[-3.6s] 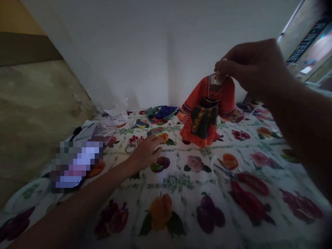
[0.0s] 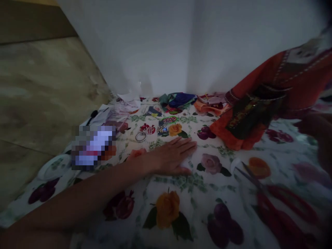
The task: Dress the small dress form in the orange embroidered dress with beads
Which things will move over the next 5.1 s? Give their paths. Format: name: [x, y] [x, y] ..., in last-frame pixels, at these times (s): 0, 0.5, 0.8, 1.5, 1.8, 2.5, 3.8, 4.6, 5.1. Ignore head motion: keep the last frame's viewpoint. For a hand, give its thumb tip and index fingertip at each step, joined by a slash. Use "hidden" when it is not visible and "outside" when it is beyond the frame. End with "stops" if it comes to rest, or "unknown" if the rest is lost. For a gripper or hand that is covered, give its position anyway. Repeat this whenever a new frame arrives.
left hand: [193, 176]/[199, 148] [188, 236]/[208, 198] [183, 200]/[198, 167] [196, 141]/[195, 142] [192, 137]/[193, 138] [198, 126]/[198, 128] [153, 104]/[151, 106] [151, 107]/[148, 109] [148, 105]/[145, 108]

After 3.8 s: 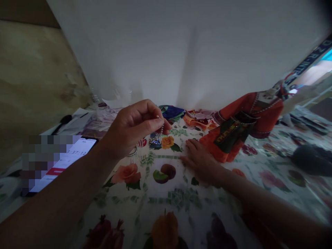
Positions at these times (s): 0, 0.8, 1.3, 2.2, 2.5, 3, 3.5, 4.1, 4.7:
short strand of small beads: [159, 120] [160, 121] [158, 119] [149, 111] [151, 113] [147, 110] stops
left hand: [163, 121]/[162, 123] [164, 125]/[161, 126] [162, 123]/[159, 126] [154, 117]/[152, 118] [156, 118]/[154, 119] [153, 114]/[151, 117] [152, 114]/[150, 116] [153, 115]/[151, 118] [154, 116]/[151, 119]

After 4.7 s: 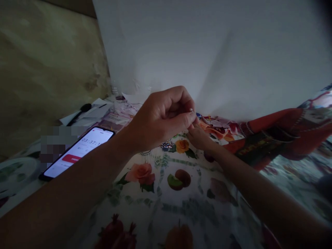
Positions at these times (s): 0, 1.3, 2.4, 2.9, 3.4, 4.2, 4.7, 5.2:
right hand: [189, 133]/[181, 126] [184, 139]/[180, 134] [192, 128]/[189, 129] [196, 131]/[191, 131] unknown

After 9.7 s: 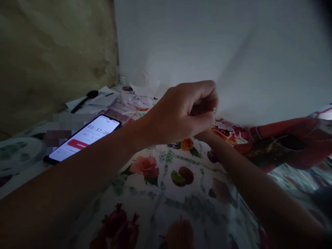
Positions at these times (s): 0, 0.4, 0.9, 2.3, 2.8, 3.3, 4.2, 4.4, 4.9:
short strand of small beads: [214, 109] [214, 110] [215, 110] [216, 114] [215, 111] [215, 111] [215, 115] [216, 117] [215, 111]
left hand: [211, 115]/[215, 120] [213, 116]/[215, 119] [217, 116]/[215, 121] [213, 120]/[217, 123] [212, 116]/[216, 121] [213, 116]/[215, 120] [212, 124]/[217, 125] [214, 124]/[218, 126] [212, 117]/[216, 120]

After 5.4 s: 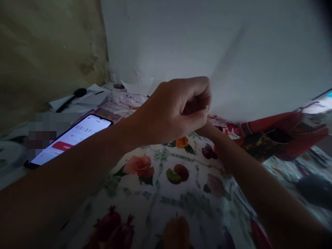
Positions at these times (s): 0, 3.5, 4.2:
short strand of small beads: [207, 107] [206, 112] [207, 116]
left hand: [204, 114]/[206, 117] [202, 118]/[205, 118] [208, 123]/[204, 121]

